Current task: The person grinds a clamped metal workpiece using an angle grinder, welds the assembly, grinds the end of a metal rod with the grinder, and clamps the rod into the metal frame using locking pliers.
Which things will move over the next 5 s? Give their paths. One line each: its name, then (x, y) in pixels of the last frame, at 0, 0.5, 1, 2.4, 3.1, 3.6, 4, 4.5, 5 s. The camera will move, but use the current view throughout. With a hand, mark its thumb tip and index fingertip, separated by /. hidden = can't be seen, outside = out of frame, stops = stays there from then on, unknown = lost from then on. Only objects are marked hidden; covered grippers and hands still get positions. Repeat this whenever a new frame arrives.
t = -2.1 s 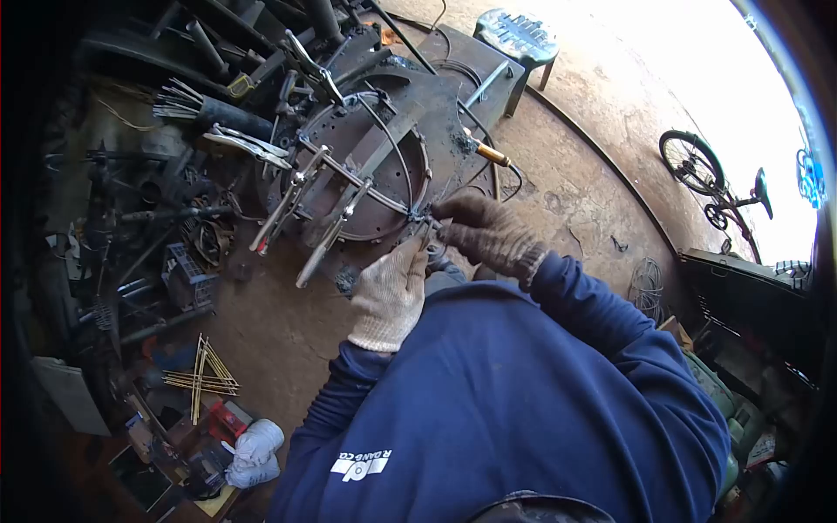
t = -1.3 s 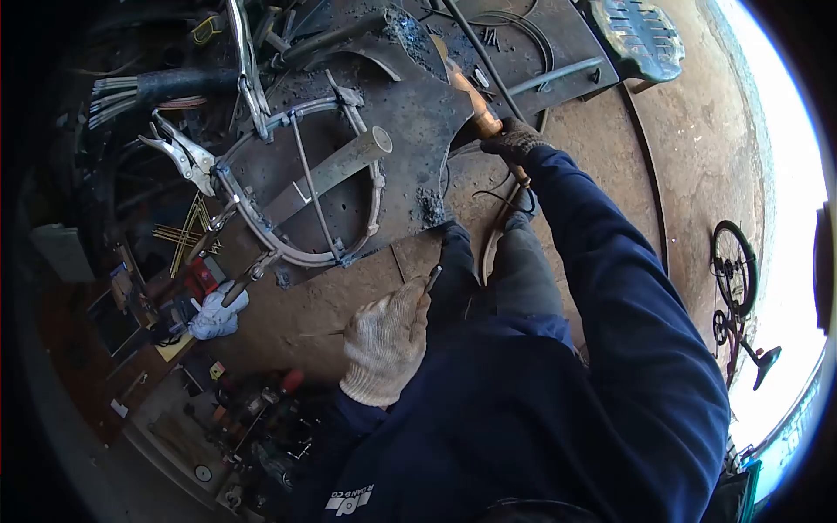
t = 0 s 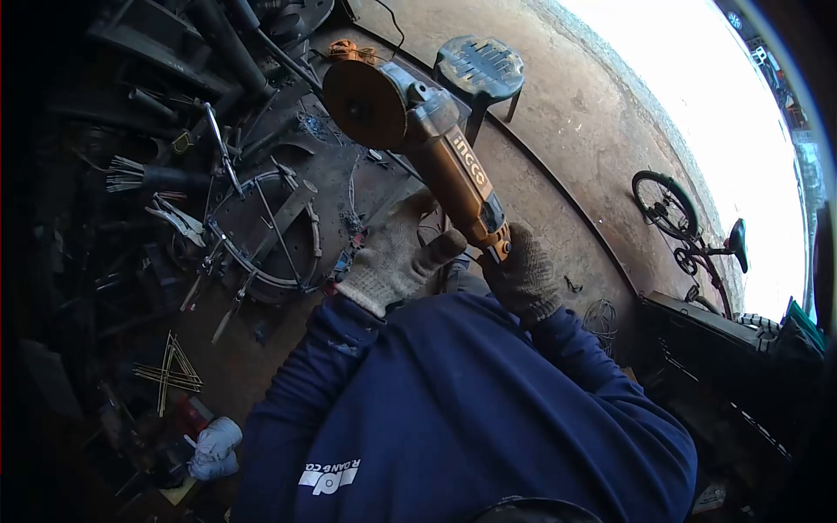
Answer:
orange angle grinder: (434, 150) (366, 159) (375, 143) (425, 103) (523, 153) (470, 194) (461, 193) (458, 196) (443, 200)
curved metal rod: hidden hidden hidden hidden (323, 235) (277, 222) (283, 224) (281, 221) (288, 219)
left hand: (458, 234)/(434, 202) (407, 212)/(417, 176) (421, 202)/(422, 166) (461, 208)/(458, 172) (355, 218)/(362, 192) (315, 227)/(314, 217) (316, 233)/(315, 222) (310, 226)/(309, 217) (325, 224)/(330, 211)
right hand: (481, 258)/(486, 235) (450, 272)/(417, 235) (437, 267)/(426, 230) (419, 187)/(444, 82) (512, 197)/(519, 137) (476, 240)/(476, 171) (466, 239)/(470, 172) (462, 244)/(468, 178) (452, 246)/(463, 174)

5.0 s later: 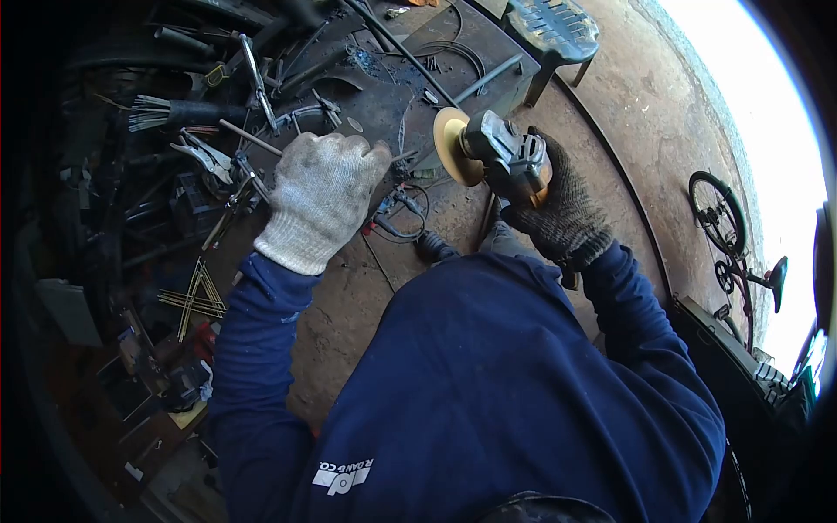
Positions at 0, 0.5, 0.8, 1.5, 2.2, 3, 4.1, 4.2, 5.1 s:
left hand: (366, 170)/(374, 157) (378, 174)/(388, 169) (380, 174)/(389, 167) (380, 176)/(389, 171) (379, 179)/(388, 166) (379, 172)/(387, 159) (364, 172)/(378, 151) stops

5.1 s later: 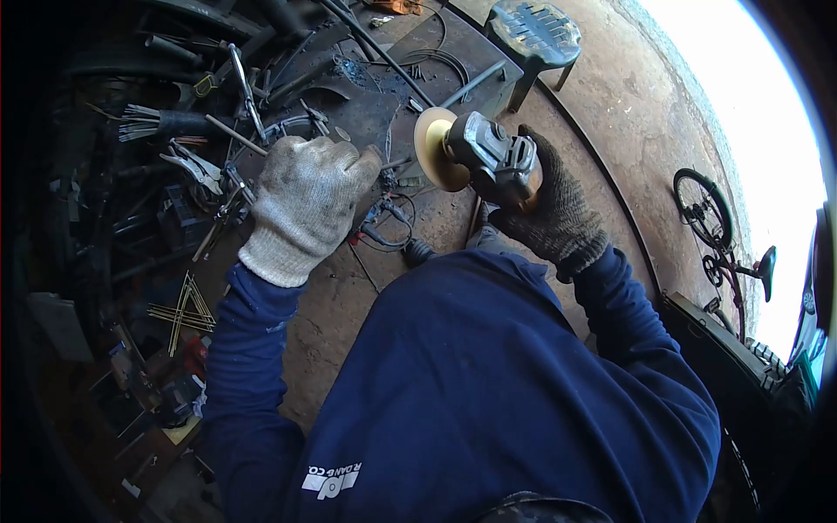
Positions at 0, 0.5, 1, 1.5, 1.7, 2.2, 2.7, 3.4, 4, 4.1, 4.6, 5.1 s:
curved metal rod: (309, 166) (309, 165) (308, 166) (327, 167) (338, 166) (343, 160) (339, 159) (333, 154) (331, 154) (324, 151) (311, 151) (311, 147)
left hand: (351, 180)/(366, 161) (357, 180)/(370, 159) (352, 180)/(369, 158) (367, 174)/(389, 147) (381, 175)/(398, 149) (374, 166)/(400, 145) (361, 162)/(393, 140) (363, 168)/(388, 146) (353, 171)/(388, 140) (354, 163)/(387, 134) (352, 165)/(373, 144) (354, 166)/(374, 144)
right hand: (491, 220)/(517, 137) (491, 223)/(519, 134) (493, 226)/(518, 135) (504, 229)/(526, 134) (503, 230)/(526, 133) (506, 221)/(523, 131) (502, 220)/(522, 128) (510, 218)/(527, 129) (501, 211)/(527, 130) stops

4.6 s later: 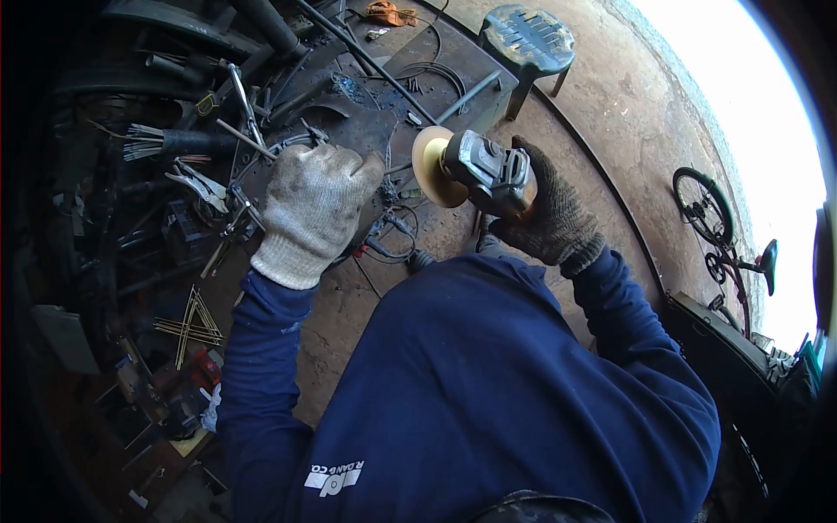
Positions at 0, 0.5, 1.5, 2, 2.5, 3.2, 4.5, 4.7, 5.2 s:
orange angle grinder: (487, 174) (483, 174) (485, 177) (491, 174) (484, 178) (555, 134) (488, 178) (450, 207) (431, 235)
left hand: (353, 185)/(373, 164) (355, 185)/(373, 164) (357, 189)/(376, 170) (355, 189)/(367, 170) (358, 188)/(372, 170) (401, 203)/(419, 176) (460, 268)/(452, 250) (439, 286)/(428, 272) (413, 247)/(404, 247)
right hand: (496, 229)/(518, 145) (494, 227)/(515, 141) (496, 229)/(518, 143) (497, 226)/(521, 143) (495, 231)/(517, 145) (535, 185)/(565, 125) (506, 167)/(482, 162) (446, 199)/(447, 197) (392, 173)/(411, 155)

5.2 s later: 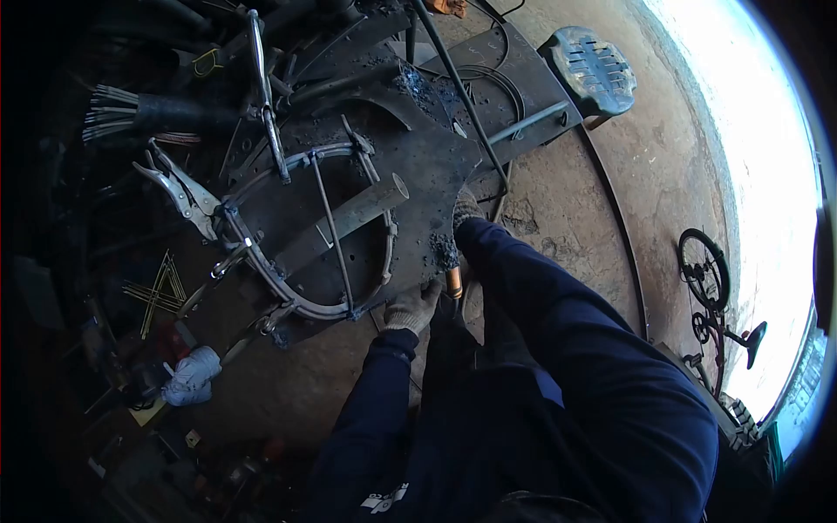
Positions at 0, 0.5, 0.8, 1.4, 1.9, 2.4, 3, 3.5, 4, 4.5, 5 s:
orange angle grinder: (454, 272) (479, 240) (477, 238) (472, 232) stops
curved metal rod: hidden (364, 382) (362, 380) (329, 441) (159, 415) (200, 433) (271, 427) (230, 343) (269, 334) (264, 309) (263, 289)
left hand: (434, 286)/(422, 281) (377, 386)/(374, 380) (373, 385)/(372, 379) (315, 417)/(304, 406) (142, 397)/(131, 378) (244, 450)/(244, 457) (298, 476)/(286, 467) (200, 330)/(220, 326) (235, 309)/(254, 310) (245, 302)/(270, 299) (253, 297)/(275, 302)
right hand: (425, 193)/(448, 174) (439, 182)/(459, 147) (439, 192)/(458, 150) (495, 240)/(516, 211) (512, 259)/(542, 224) (271, 460)/(250, 445) (341, 461)/(335, 453) (273, 398)/(275, 386) (284, 339)/(284, 326) (302, 327)/(296, 312) (314, 320)/(305, 311)

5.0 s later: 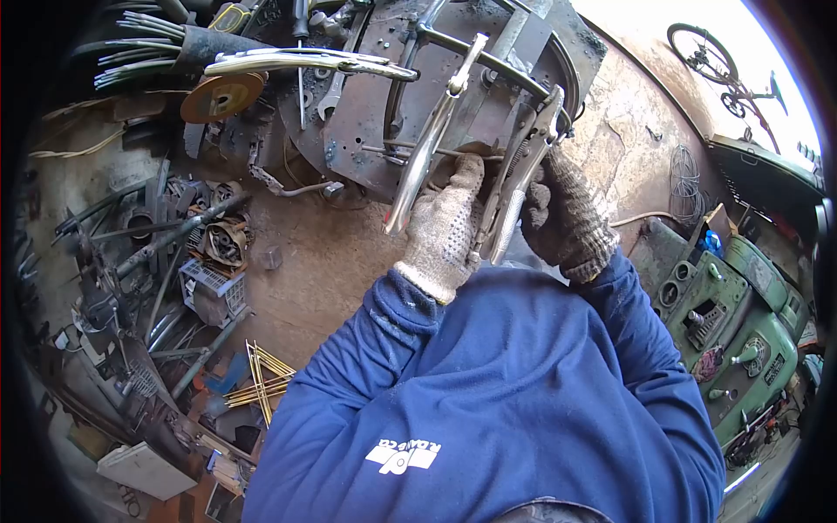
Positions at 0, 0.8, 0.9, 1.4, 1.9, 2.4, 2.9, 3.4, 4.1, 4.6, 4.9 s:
curved metal rod: (464, 156) (488, 152) (490, 153) (500, 158) (503, 158) (504, 154) (504, 152) (503, 155) (480, 156) (497, 155) (486, 156)
left hand: (470, 156)/(492, 156) (468, 145)/(483, 145) (471, 148)/(486, 148) (442, 151)/(461, 149) (449, 155)/(460, 145) (452, 157)/(461, 145) (456, 151)/(462, 149) (459, 150)/(464, 154) (411, 170)/(420, 154) (434, 162)/(446, 149) (417, 165)/(416, 151)

